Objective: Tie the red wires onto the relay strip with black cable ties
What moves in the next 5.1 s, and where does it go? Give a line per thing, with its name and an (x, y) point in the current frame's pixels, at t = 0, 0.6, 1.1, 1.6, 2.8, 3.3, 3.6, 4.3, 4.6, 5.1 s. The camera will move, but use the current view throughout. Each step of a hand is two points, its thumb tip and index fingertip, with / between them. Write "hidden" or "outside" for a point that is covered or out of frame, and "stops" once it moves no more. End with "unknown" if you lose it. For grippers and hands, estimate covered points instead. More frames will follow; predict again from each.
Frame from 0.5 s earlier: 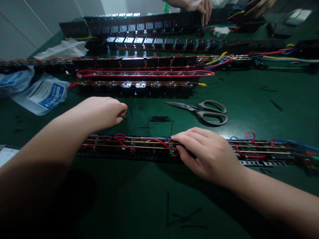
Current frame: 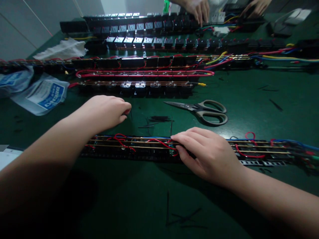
left hand: (125, 115)/(124, 116) (128, 106)/(130, 103) (126, 103)/(127, 101) (134, 110)/(135, 110) (140, 124)/(136, 126) (147, 127)/(146, 129) (152, 129)/(151, 129) (158, 120)/(157, 122) (160, 120)/(161, 119) (158, 115)/(158, 118)

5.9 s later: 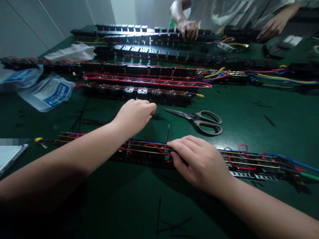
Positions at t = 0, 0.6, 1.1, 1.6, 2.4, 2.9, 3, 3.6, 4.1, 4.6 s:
left hand: (151, 113)/(151, 114) (150, 114)/(151, 115) (149, 114)/(150, 116) (152, 115)/(153, 117) (153, 117)/(152, 118) (153, 117)/(157, 118) (147, 116)/(151, 115) (99, 120)/(98, 125) (104, 117)/(103, 120) (105, 106)/(107, 105)

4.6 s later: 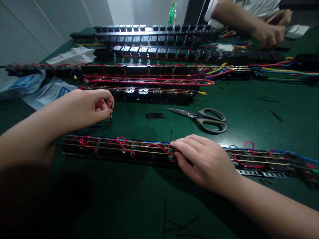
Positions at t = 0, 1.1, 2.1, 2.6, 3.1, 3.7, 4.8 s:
black cable tie: (111, 117) (171, 149) (182, 141) (176, 147) (178, 145) (171, 150) (172, 151)
left hand: (107, 109)/(109, 108) (165, 163)/(162, 163) (162, 157)/(165, 156) (164, 158)/(165, 157) (164, 158)/(165, 157) (164, 169)/(175, 172) (169, 156)/(170, 157)
right hand: (177, 153)/(171, 148) (179, 148)/(175, 148) (187, 134)/(184, 135) (180, 145)/(179, 145) (184, 141)/(184, 143) (179, 147)/(177, 148) (178, 149)/(175, 150)

